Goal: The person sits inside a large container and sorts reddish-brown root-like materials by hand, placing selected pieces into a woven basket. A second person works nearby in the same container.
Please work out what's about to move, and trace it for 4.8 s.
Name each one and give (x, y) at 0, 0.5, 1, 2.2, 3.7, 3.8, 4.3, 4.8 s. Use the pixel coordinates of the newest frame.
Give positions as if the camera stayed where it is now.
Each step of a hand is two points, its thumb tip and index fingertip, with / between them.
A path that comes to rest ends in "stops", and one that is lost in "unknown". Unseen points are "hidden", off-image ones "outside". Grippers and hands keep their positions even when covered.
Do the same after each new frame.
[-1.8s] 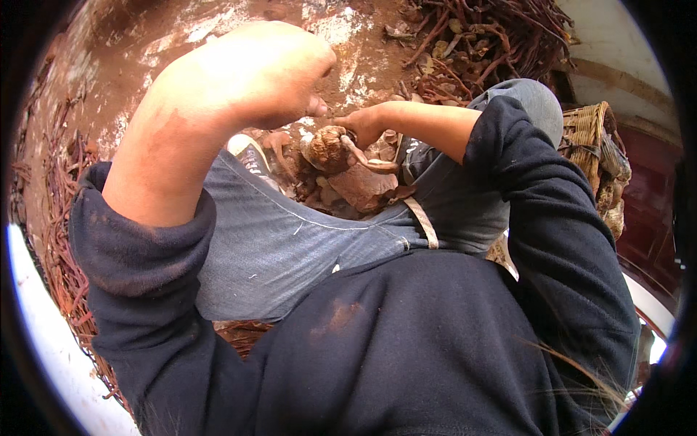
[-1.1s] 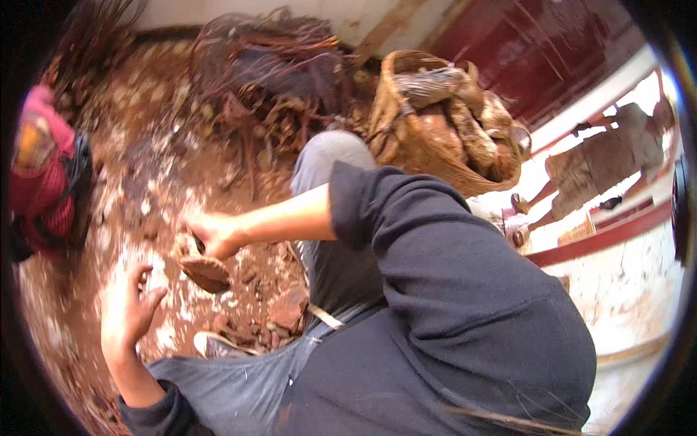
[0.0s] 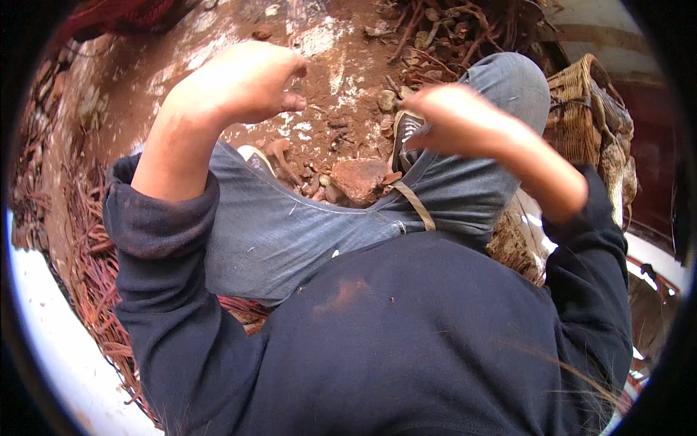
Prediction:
flat reddish-brown chunk: (358, 178) (351, 177) (352, 42) hidden hidden hidden hidden hidden
left hand: (295, 101)/(296, 70) (298, 98)/(293, 68) (275, 65)/(276, 36) (293, 108)/(291, 76) (322, 109)/(320, 107) (323, 106)/(321, 104) (323, 108)/(322, 105) (328, 108)/(329, 102)
right hand: (420, 139)/(420, 108) (372, 212)/(363, 201) (348, 35)/(350, 41) outside (373, 62)/(376, 60) (373, 59)/(375, 58) (368, 68)/(375, 57) (387, 55)/(382, 60)

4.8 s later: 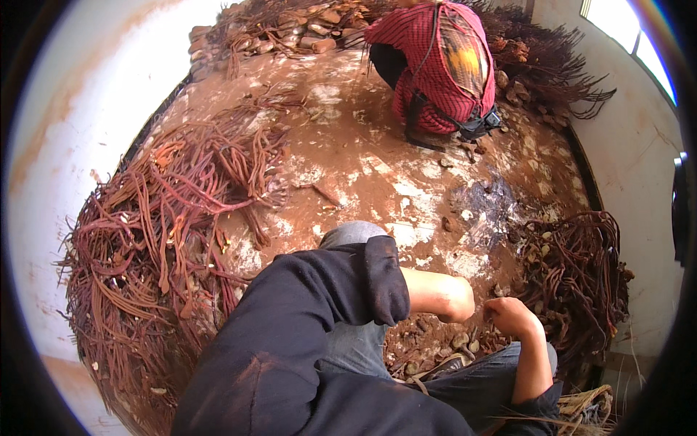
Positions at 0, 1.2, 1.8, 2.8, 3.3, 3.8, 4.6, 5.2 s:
long three-pronged root: hidden (292, 174) (292, 174) (292, 168) (253, 109) (480, 225) (479, 209) (448, 224)
left hand: (438, 315)/(441, 312) (441, 315)/(443, 311) (452, 177)/(456, 168) (299, 173)/(304, 179) (255, 164)/(261, 169) (414, 164)/(438, 159) (490, 193)/(494, 197) (396, 338)/(398, 327)
right hand: (492, 316)/(487, 317) (483, 315)/(486, 309) (487, 319)/(489, 311) (481, 312)/(484, 304) (474, 295)/(474, 277) (493, 258)/(519, 230) (488, 260)/(498, 244) (465, 243)/(456, 226)

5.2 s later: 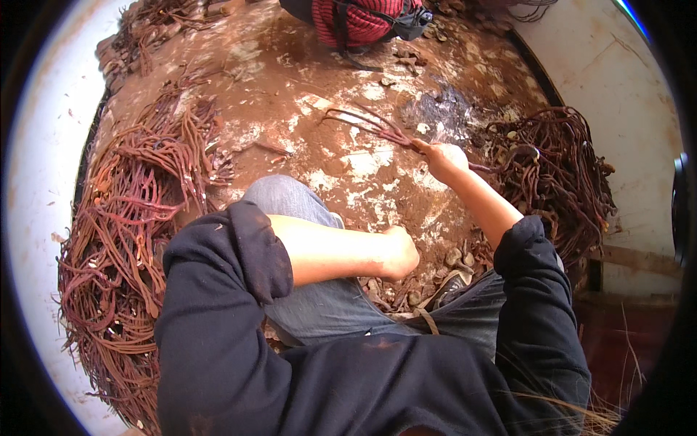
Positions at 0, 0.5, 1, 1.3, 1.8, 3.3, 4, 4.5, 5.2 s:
long three-pronged root: (405, 142) (457, 196) (392, 133) (341, 135) (421, 179) (296, 112) (391, 158) (350, 100) (431, 188)
left hand: (387, 276)/(386, 264) (393, 277)/(392, 270) (389, 273)/(394, 269) (386, 273)/(393, 261) (384, 278)/(391, 270) (416, 277)/(425, 268) (385, 278)/(392, 275) (377, 269)/(386, 267) (384, 269)/(383, 265)
right hand: (429, 157)/(415, 142) (489, 217)/(479, 200) (436, 154)/(412, 132) (370, 148)/(347, 135) (459, 196)/(433, 179) (340, 117)/(329, 111) (468, 183)/(437, 162) (381, 120)/(377, 115) (489, 222)/(469, 197)

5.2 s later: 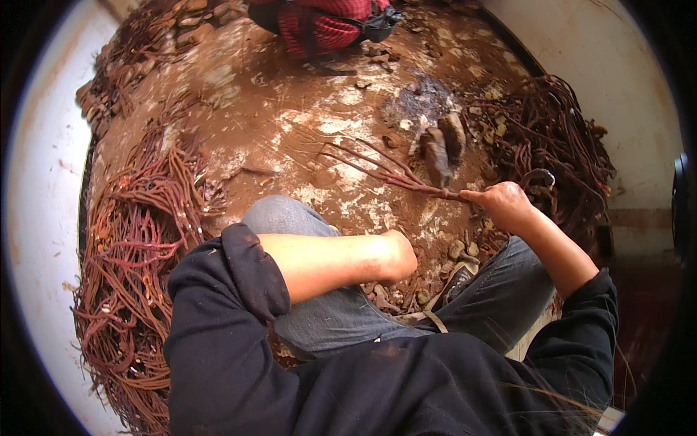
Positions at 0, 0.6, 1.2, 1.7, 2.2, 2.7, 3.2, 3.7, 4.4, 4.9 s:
long three-pronged root: (419, 186) (296, 45) hidden hidden hidden hidden hidden hidden hidden hidden
dark foil-wrapped lump: (436, 156) (436, 156) (436, 156) (436, 156) (428, 160) (402, 219) (432, 188) (475, 159) (516, 114) (482, 160)
muddy brown wrapped lump: (453, 136) (453, 136) (453, 136) (464, 128) (439, 137) (420, 192) (462, 162) (516, 124) (579, 126) (541, 138)
left hand: (385, 275)/(384, 271) (341, 50)/(342, 59) (207, 138)/(203, 137) (399, 186)/(388, 185) (407, 174)/(402, 179) (387, 222)/(384, 225) (413, 177)/(414, 174) (466, 158)/(465, 131) (506, 92)/(499, 84) (475, 110)/(459, 93)
right hand: (486, 210)/(461, 187) (436, 148)/(433, 112) (462, 169)/(469, 159) (446, 147)/(458, 153) (421, 155)/(432, 151) (401, 209)/(417, 201) (442, 168)/(455, 151) (506, 127)/(505, 114) (570, 122)/(538, 97) (531, 136)/(508, 105)

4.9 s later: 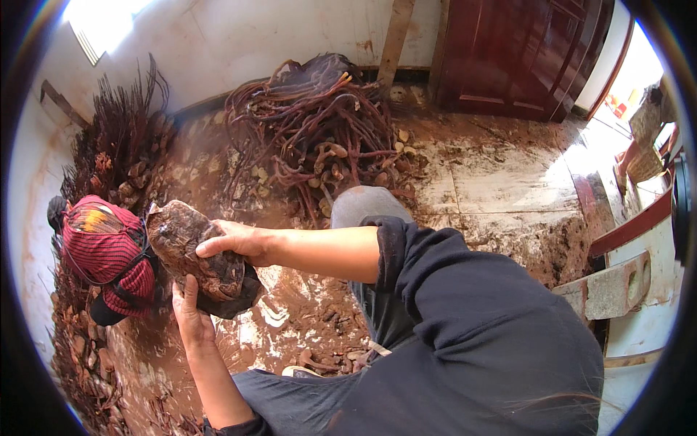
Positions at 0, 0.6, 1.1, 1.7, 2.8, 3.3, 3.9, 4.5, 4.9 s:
dark foil-wrapped lump: (218, 292) (186, 265) (218, 183) (193, 186) (346, 76) (514, 127) hidden hidden hidden
muddy brown wrapped lump: (196, 249) (197, 207) (217, 158) (218, 158) (412, 66) (536, 97) hidden hidden hidden
wide woven basket with yellow straps: hidden hidden hidden hidden (508, 133) (508, 133) (492, 142) (445, 161) (445, 159)
left hand: (185, 275)/(183, 260) (159, 283)/(173, 259) (216, 279)/(243, 281) (268, 318)/(265, 300) (270, 324)/(264, 311) (260, 306)/(257, 300) (252, 319)/(248, 303) (214, 390)/(210, 388) (263, 404)/(261, 416)
right hand: (196, 253)/(186, 241) (208, 184)/(186, 206) (234, 140)/(215, 151) (224, 139)/(195, 156) (462, 14)/(404, 4) (540, 91)/(529, 93) (438, 176)/(446, 154) (392, 133)/(392, 128) (367, 91)/(368, 72)

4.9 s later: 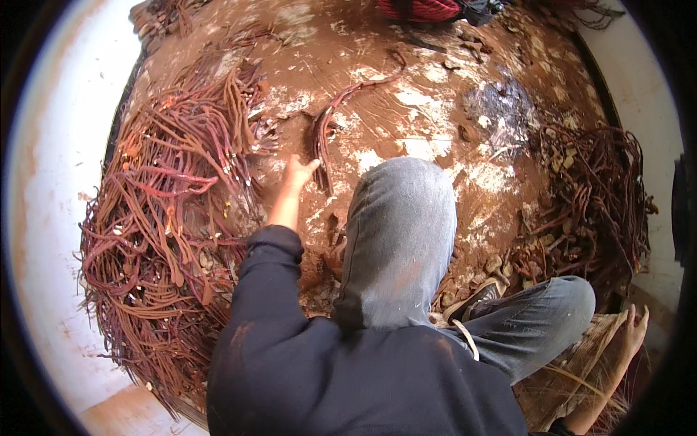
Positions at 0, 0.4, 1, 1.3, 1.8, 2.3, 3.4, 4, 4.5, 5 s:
wide woven basket with yellow straps: (577, 371) (602, 366) stops
curved reddish root bunch: (335, 104) (349, 87) (202, 103) (110, 202) (168, 241) (168, 241) hidden hidden hidden hidden
silvery muddy wrapped lump: hidden hidden hidden (312, 313) (312, 313) (322, 300) (312, 118) (620, 370) hidden hidden
pale oblong lump: hidden hidden hidden hidden hidden hidden (569, 238) (552, 224) (543, 217) (533, 220)
orange-brown oblong lump: hidden hidden hidden hidden hidden hidden (546, 180) (546, 180) (546, 180) (526, 188)
left hand: (319, 162)/(297, 156) (342, 159)/(332, 156) (259, 170)/(258, 171) (165, 215)/(168, 216) (331, 270)/(325, 274) (348, 259)/(336, 244) (300, 125)/(269, 97) unknown
right hand: (632, 306)/(640, 303) (586, 222)/(594, 204) (538, 208)/(537, 194) (547, 211)/(545, 196) (547, 211)/(544, 198) (543, 214)/(542, 202) (575, 191)/(578, 184) (537, 212)/(541, 202) (533, 230)/(559, 220) (532, 219)/(542, 213)

